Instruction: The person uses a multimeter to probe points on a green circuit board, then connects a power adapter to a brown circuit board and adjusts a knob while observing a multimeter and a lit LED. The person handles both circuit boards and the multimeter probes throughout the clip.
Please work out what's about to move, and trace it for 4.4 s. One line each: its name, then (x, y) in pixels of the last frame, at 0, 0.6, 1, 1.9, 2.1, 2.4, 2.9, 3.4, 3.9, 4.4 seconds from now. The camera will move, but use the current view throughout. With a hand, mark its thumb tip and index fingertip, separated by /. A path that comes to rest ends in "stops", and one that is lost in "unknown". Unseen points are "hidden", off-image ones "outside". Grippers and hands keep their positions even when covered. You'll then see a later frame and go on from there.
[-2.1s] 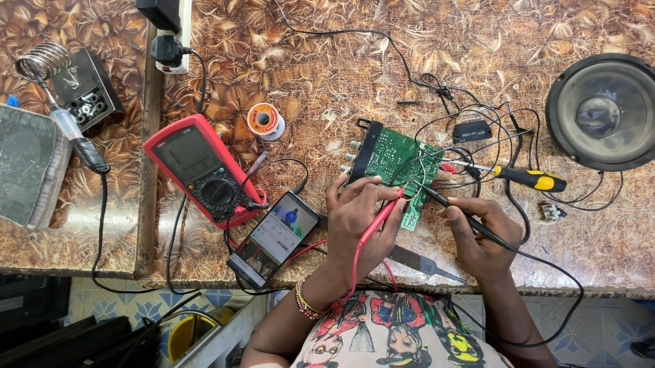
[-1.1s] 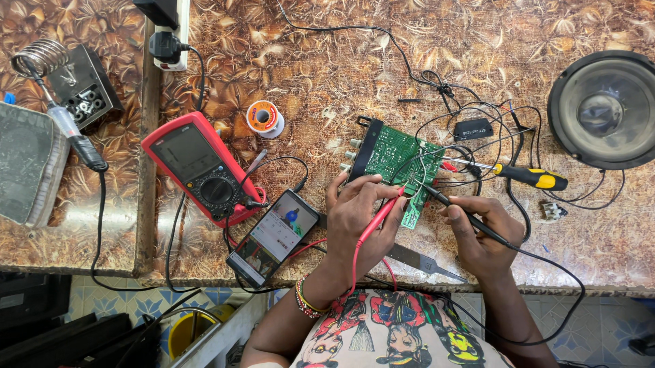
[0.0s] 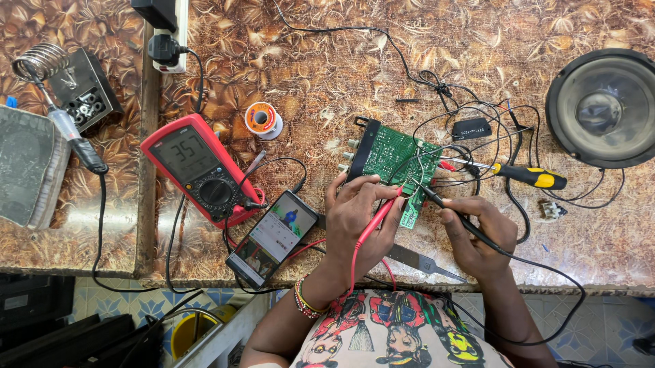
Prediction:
red multimeter probe: (378, 217) (377, 217) (377, 217) (377, 216) (378, 216) (378, 216) (377, 217) (371, 217) (368, 217) (322, 230)
black multimeter probe: (460, 217) (451, 214) (452, 214) (452, 215) (452, 215) (452, 214) (451, 215) (457, 218) (446, 196) (443, 198)
left hand: (401, 198)/(395, 195) (400, 198)/(395, 194) (400, 198)/(395, 194) (400, 198)/(395, 194) (401, 197)/(396, 194) (402, 198)/(396, 194) (401, 198)/(395, 195) (393, 197)/(389, 195) (393, 197)/(387, 192) (351, 204)/(345, 198)
right hand: (449, 207)/(448, 202) (438, 208)/(441, 198) (439, 209)/(441, 198) (440, 210)/(442, 196) (440, 210)/(442, 197) (441, 210)/(442, 196) (442, 209)/(442, 196) (445, 210)/(446, 203) (401, 241)/(418, 188) (416, 224)/(417, 197)

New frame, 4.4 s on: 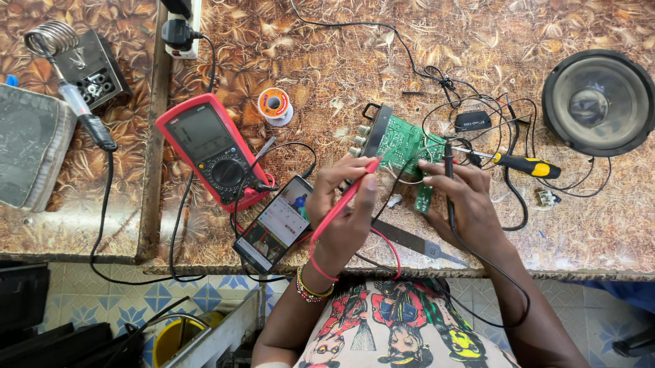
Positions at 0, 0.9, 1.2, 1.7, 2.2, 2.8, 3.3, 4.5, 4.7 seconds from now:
red multimeter probe: (341, 202) (322, 194) (323, 193) (321, 192) (321, 190) (328, 186) (365, 189) (358, 195) (359, 203)
black multimeter probe: (449, 182) (491, 140) (489, 142) (483, 154) (476, 159) (459, 162) (448, 170) (490, 168) (496, 185)
green circuit board: (405, 147) (413, 128) (414, 130) (411, 139) (406, 148) (399, 156) stops
left hand: (370, 177)/(364, 171) (349, 171)/(341, 167) (351, 169)/(343, 165) (348, 169)/(340, 165) (342, 170)/(337, 166) (352, 165)/(347, 162) (394, 172)/(384, 168) (383, 174)/(378, 176) (384, 185)/(383, 184)
right hand: (422, 208)/(424, 182) (465, 152)/(461, 126) (465, 155)/(459, 130) (451, 179)/(458, 144) (432, 207)/(449, 153) (421, 216)/(432, 158) (419, 216)/(422, 164) (526, 173)/(475, 154) (521, 170)/(477, 175)

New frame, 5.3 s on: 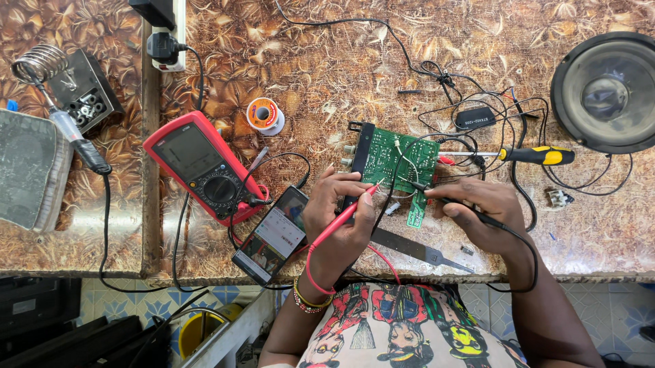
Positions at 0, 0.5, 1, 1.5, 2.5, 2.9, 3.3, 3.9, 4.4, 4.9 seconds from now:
red multimeter probe: (343, 216) (368, 224) (368, 220) (368, 220) (366, 232) (348, 282) (206, 295) (273, 200) (300, 184) (295, 173)
black multimeter probe: (461, 203) (471, 205) (467, 202) (465, 204) (464, 193) (380, 244) (215, 270) (274, 180) (302, 176) (303, 171)
left hand: (366, 195)/(362, 196) (396, 207)/(394, 204) (395, 202)/(392, 202) (394, 202)/(391, 201) (400, 210)/(398, 205) (389, 278)/(374, 231) (217, 261)/(214, 246) (289, 196)/(265, 158) (291, 200)/(295, 162) (346, 232)/(356, 174)
right hand: (443, 207)/(429, 194) (476, 193)/(445, 199) (457, 193)/(436, 189) (453, 190)/(434, 194) (451, 190)/(452, 158) (383, 271)/(375, 242) (377, 278)/(366, 266) (422, 231)/(429, 202) (420, 220)/(430, 184) (435, 175)/(415, 146)

